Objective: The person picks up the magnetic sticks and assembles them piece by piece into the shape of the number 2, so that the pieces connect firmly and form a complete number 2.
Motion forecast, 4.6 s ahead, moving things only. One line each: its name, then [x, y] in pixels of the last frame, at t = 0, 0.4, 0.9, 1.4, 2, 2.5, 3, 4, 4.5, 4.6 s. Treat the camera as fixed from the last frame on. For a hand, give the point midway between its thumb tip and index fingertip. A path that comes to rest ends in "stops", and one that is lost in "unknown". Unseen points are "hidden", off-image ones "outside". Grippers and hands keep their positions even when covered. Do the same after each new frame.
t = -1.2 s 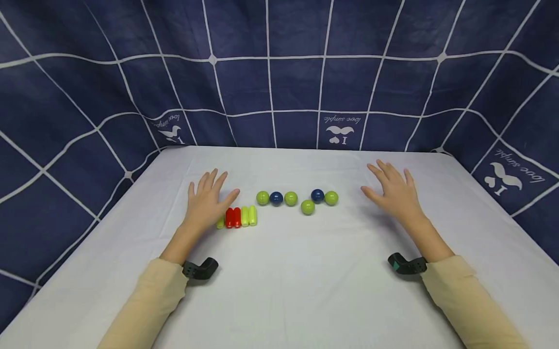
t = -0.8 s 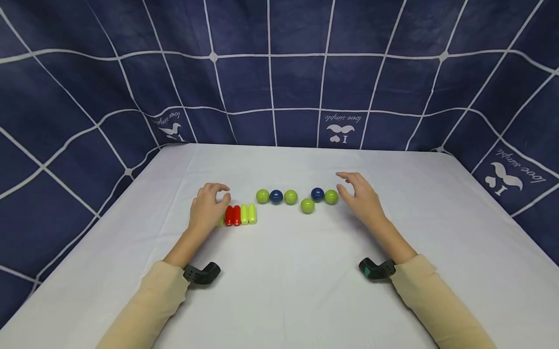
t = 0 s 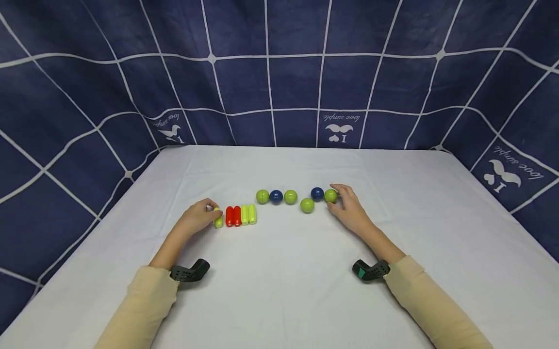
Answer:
lime magnetic stick: [218, 217] [212, 211] [283, 222] [297, 226] [297, 223] [299, 224] [300, 227] [301, 227] [308, 218] [309, 219]
green magnetic ball: [331, 196] [331, 199] [333, 201] [327, 209] [319, 224] [318, 224] [318, 223] [319, 223] [327, 218] [326, 218]
green magnetic ball: [262, 197] [262, 197] [262, 197] [262, 197] [262, 197] [262, 197] [262, 197] [272, 197] [285, 218] [286, 219]
left hand: [213, 213] [209, 211] [283, 222] [301, 229] [294, 228] [296, 229] [282, 205] [272, 197] [285, 219] [286, 220]
right hand: [328, 195] [324, 199] [325, 200] [321, 210] [313, 225] [312, 226] [311, 226] [313, 224] [320, 218] [320, 218]

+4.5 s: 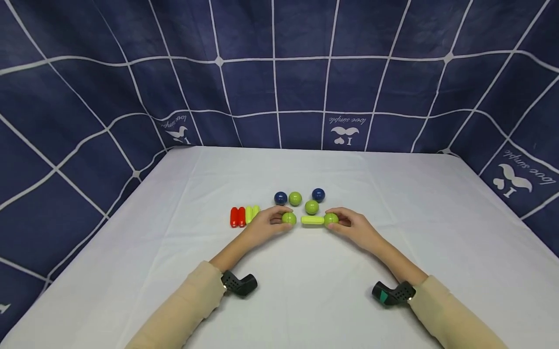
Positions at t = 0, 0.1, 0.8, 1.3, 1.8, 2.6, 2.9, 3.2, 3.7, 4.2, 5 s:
lime magnetic stick: [256, 211] [256, 211] hidden hidden [265, 209] [315, 241] [318, 239] stops
green magnetic ball: [331, 220] [331, 220] [329, 220] [329, 221] [328, 221] [325, 222] [320, 221] stops
left hand: [290, 221] [290, 221] [280, 206] [253, 210] [259, 214] [314, 244] [317, 244] [317, 244] [319, 242] [283, 192] [291, 204]

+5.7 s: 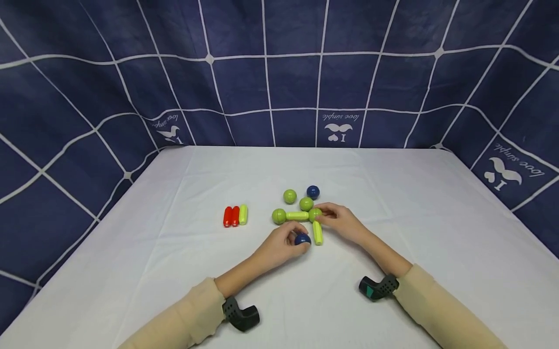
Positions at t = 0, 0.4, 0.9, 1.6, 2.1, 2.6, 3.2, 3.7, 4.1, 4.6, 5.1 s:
lime magnetic stick: [318, 233] [317, 228] [316, 225] [316, 225] [316, 225] [316, 225] [316, 225] [315, 219] stops
lime magnetic stick: [244, 214] [244, 214] [244, 214] [244, 214] [247, 209] [258, 197] [284, 231] [296, 240] stops
blue magnetic ball: [302, 240] [311, 242] [318, 244] [319, 245] [319, 245] [319, 245] [319, 241] stops
left hand: [306, 243] [314, 245] [322, 246] [243, 205] [240, 217] [256, 203] [287, 236] [300, 247] [303, 247] [302, 245] [283, 197]
right hand: [312, 214] [311, 210] [311, 209] [311, 209] [317, 206] [313, 236] [310, 245] stops

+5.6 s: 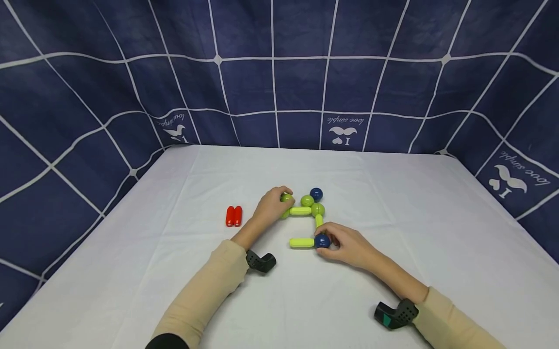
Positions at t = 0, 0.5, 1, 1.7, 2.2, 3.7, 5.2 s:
red magnetic stick: [238, 216] [238, 216] [238, 216] [238, 216] [238, 216] [268, 230] [281, 260]
green magnetic ball: [286, 199] [284, 202] [281, 231] [282, 239] stops
left hand: [290, 198] [287, 200] [284, 234] [285, 242] [278, 230] [267, 226] [289, 242]
right hand: [314, 246] [313, 247] [314, 245] [313, 244] [312, 241] [312, 241] [314, 232]

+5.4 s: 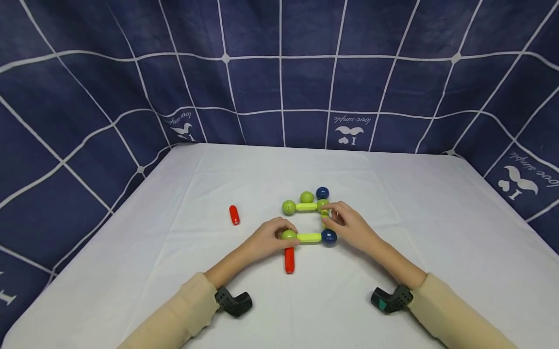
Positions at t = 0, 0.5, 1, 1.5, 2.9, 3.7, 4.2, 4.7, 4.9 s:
lime magnetic stick: [307, 207] [307, 207] [307, 207] [307, 207] [307, 207] [307, 207] [307, 199] [305, 195] [304, 194]
lime magnetic stick: [325, 217] [325, 217] [325, 217] [325, 217] [325, 217] [325, 217] [324, 208] [323, 205] [322, 203]
lime magnetic stick: [309, 238] [309, 238] [309, 238] [309, 238] [309, 238] [309, 238] [307, 226] [307, 222] [306, 221]
red magnetic stick: [289, 260] [289, 260] [289, 260] [289, 260] [289, 260] [289, 260] [290, 243] [290, 238] [289, 237]
green magnetic ball: [323, 206] [323, 206] [323, 206] [323, 206] [323, 206] [323, 206] [323, 197] [321, 194] [320, 193]
green magnetic ball: [289, 207] [289, 207] [289, 207] [289, 207] [289, 207] [289, 207] [289, 198] [288, 195] [287, 194]
green magnetic ball: [289, 238] [289, 237] [290, 237] [289, 237] [288, 234] [287, 232] [288, 226] [287, 222] [286, 221]
green magnetic ball: [307, 198] [307, 198] [307, 196] [306, 204] [291, 279] [289, 274] [290, 263] [291, 259] [291, 256]
blue magnetic ball: [328, 237] [328, 237] [328, 237] [328, 237] [328, 237] [326, 231] [326, 225] [325, 220] [324, 219]
left hand: [296, 240] [296, 240] [295, 240] [295, 240] [293, 236] [290, 232] [248, 206] [233, 215] [239, 215]
right hand: [319, 216] [303, 192] [299, 193] [299, 203] [283, 283] [317, 237] [317, 228] [315, 223] [314, 222]

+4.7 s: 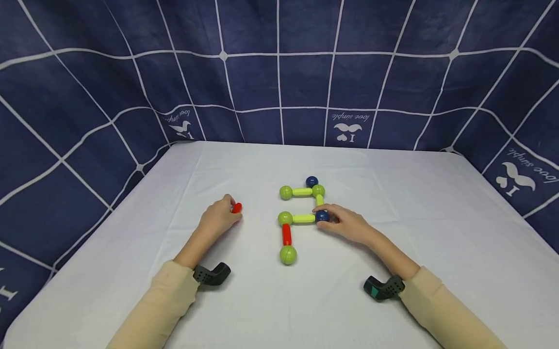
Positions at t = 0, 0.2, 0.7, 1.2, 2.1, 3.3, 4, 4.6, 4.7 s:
red magnetic stick: [237, 207] [242, 208] [302, 239] [311, 249] [307, 252] stops
blue magnetic ball: [312, 182] [312, 182] [312, 182] [312, 182] [312, 182] [298, 177] [316, 200] [321, 244] [322, 244]
left hand: [231, 212] [237, 213] [302, 242] [311, 254] [302, 258] stops
right hand: [313, 220] [311, 219] [312, 219] [313, 218] [313, 218] [297, 178] [316, 205] [323, 250] [324, 252]

